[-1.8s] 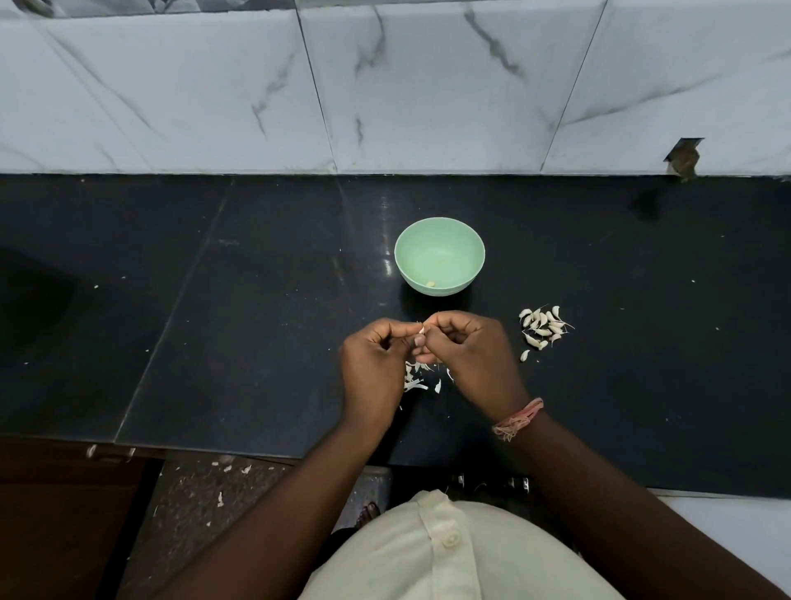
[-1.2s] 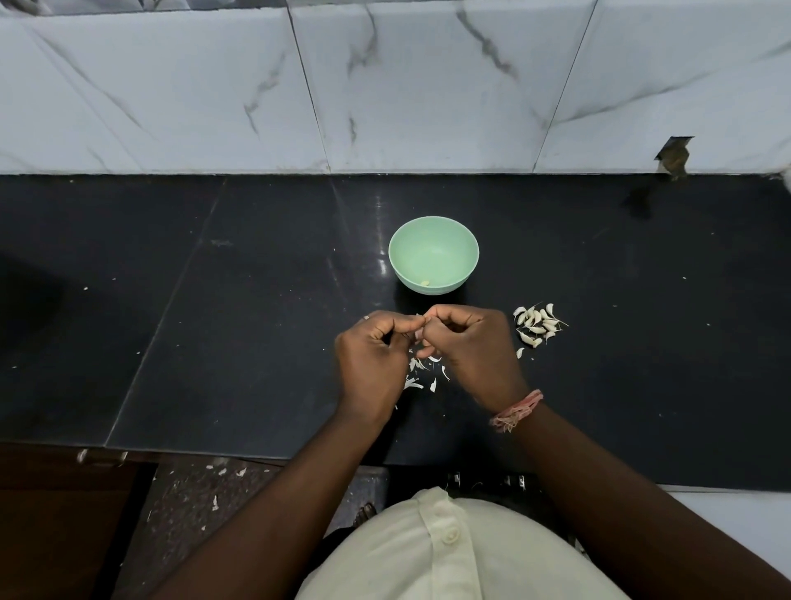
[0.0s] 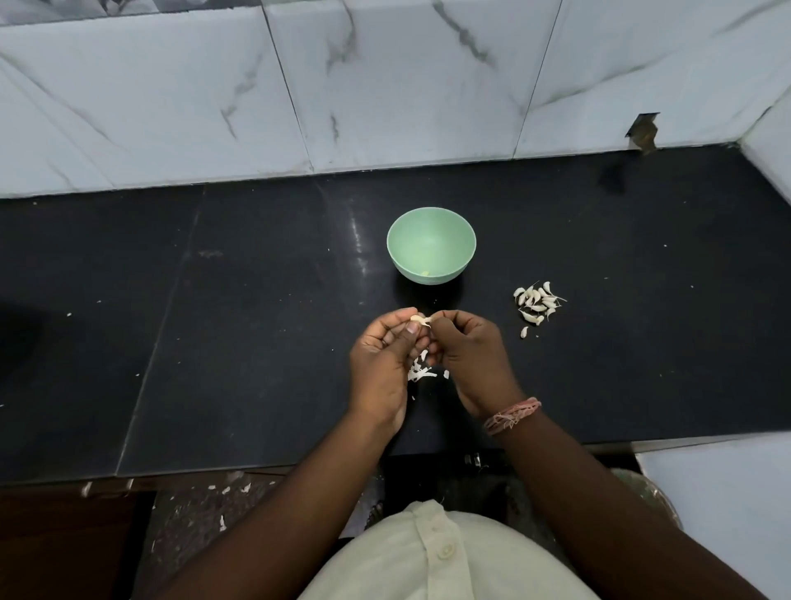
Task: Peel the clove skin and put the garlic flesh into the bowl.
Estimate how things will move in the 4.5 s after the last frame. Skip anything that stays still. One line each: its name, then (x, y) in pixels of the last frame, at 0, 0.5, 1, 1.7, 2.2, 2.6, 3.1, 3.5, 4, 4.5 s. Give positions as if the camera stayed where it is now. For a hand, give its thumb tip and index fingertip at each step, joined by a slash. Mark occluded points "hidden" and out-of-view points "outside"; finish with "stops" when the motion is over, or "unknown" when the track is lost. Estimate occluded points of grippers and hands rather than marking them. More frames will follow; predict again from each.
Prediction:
left hand: (416, 329)/(415, 315) (432, 331)/(428, 317) (432, 342)/(428, 330) (428, 339)/(431, 333) (426, 331)/(437, 326) (420, 333)/(431, 329) (415, 329)/(418, 325) (414, 337)/(429, 346) (404, 333)/(415, 348) (423, 335)/(422, 323)
right hand: (431, 324)/(423, 330) (461, 318)/(455, 324) (440, 333)/(434, 331) (436, 338)/(431, 339) (442, 328)/(437, 330) (437, 336)/(437, 337) (442, 328)/(446, 347) (439, 336)/(416, 312) (431, 334)/(424, 326) (431, 332)/(426, 325)

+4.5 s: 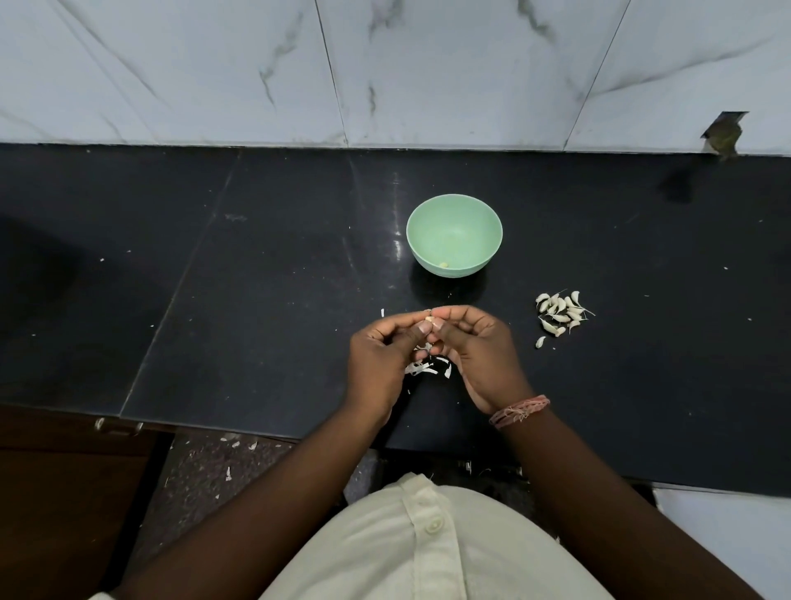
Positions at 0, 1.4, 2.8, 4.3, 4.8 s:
small garlic clove: (429, 322) (430, 349) (429, 342) (421, 340) (420, 340)
left hand: (425, 329)/(426, 316) (429, 351)/(433, 340) (424, 350)/(430, 337) (416, 347)/(418, 332) (415, 347)/(417, 333)
right hand: (435, 328)/(430, 319) (435, 351)/(432, 362) (432, 347)/(432, 353) (431, 343)/(422, 341) (423, 342)/(423, 348)

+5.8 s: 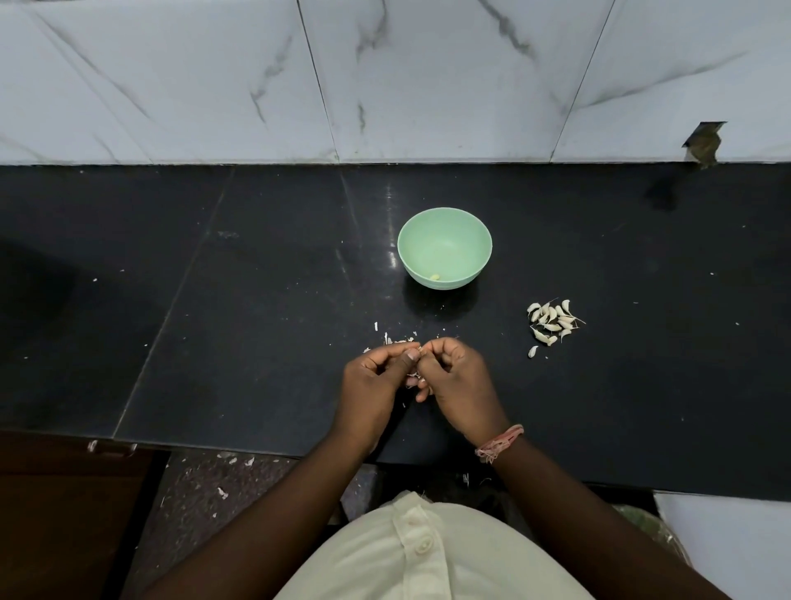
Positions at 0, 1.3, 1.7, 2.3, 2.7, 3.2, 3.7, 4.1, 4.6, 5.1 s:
small garlic clove: (417, 354) (410, 360) (399, 362) (420, 371) (418, 370) (414, 362) (408, 360) (409, 362) (410, 365) (412, 368)
left hand: (409, 355)/(416, 347) (406, 363)/(412, 360) (394, 371)/(396, 358) (419, 378)/(416, 367) (418, 379)/(415, 369) (416, 370)/(413, 360) (411, 366)/(411, 347) (408, 369)/(409, 359) (406, 370)/(417, 373) (412, 377)/(414, 365)
right hand: (420, 357)/(418, 363) (421, 363)/(411, 358) (409, 366)/(401, 364) (432, 376)/(428, 377) (427, 376)/(424, 376) (420, 375)/(421, 367) (428, 366)/(431, 365) (439, 377)/(413, 358) (421, 368)/(411, 364) (422, 366)/(416, 370)

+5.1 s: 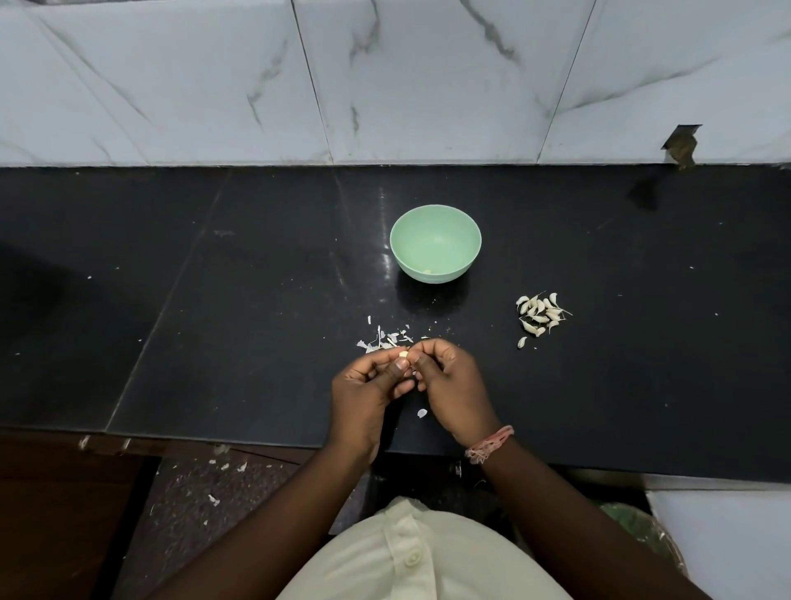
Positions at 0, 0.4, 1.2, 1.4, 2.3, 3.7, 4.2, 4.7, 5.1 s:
left hand: (404, 364)/(406, 352) (397, 355)/(402, 350) (407, 365)/(407, 351) (400, 362)/(404, 348) (402, 357)/(407, 346) (409, 355)/(410, 342) (411, 356)/(411, 342) (413, 354)/(407, 340) (410, 357)/(410, 335)

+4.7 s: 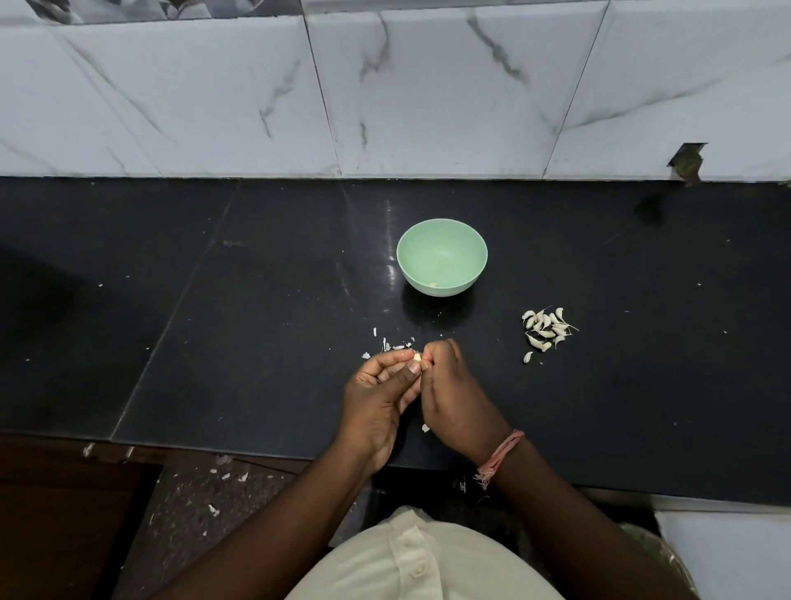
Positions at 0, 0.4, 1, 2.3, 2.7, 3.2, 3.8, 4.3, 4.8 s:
left hand: (419, 368)/(413, 353) (416, 371)/(416, 349) (399, 358)/(405, 343) (414, 371)/(409, 348) (407, 366)/(404, 347) (407, 369)/(401, 350) (405, 365)/(403, 347) (408, 363)/(407, 348) (412, 365)/(411, 354)
right hand: (424, 367)/(422, 367) (419, 369)/(419, 368) (443, 336)/(439, 365) (426, 360)/(420, 368) (436, 355)/(422, 352) (418, 362)/(419, 334) (425, 364)/(418, 354) (419, 359)/(413, 351) (423, 348)/(417, 339)

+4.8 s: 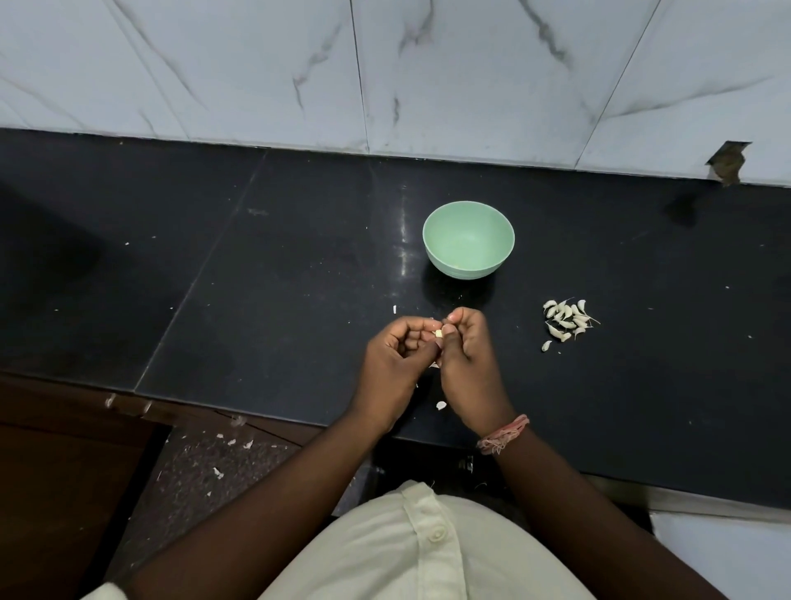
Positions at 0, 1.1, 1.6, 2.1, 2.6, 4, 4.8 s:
small garlic clove: (439, 333) (432, 328) (431, 332) (429, 322) (419, 320) (430, 325) (417, 312)
left hand: (435, 342)/(434, 331) (429, 335)/(428, 328) (430, 337)/(429, 331) (425, 328)/(423, 322) (416, 324)/(420, 310) (429, 334)/(438, 319) (412, 311)/(426, 311)
right hand: (446, 326)/(442, 317) (444, 333)/(442, 309) (438, 331)/(435, 315) (442, 325)/(439, 311) (452, 319)/(444, 317) (445, 331)/(440, 327) (453, 332)/(454, 328)

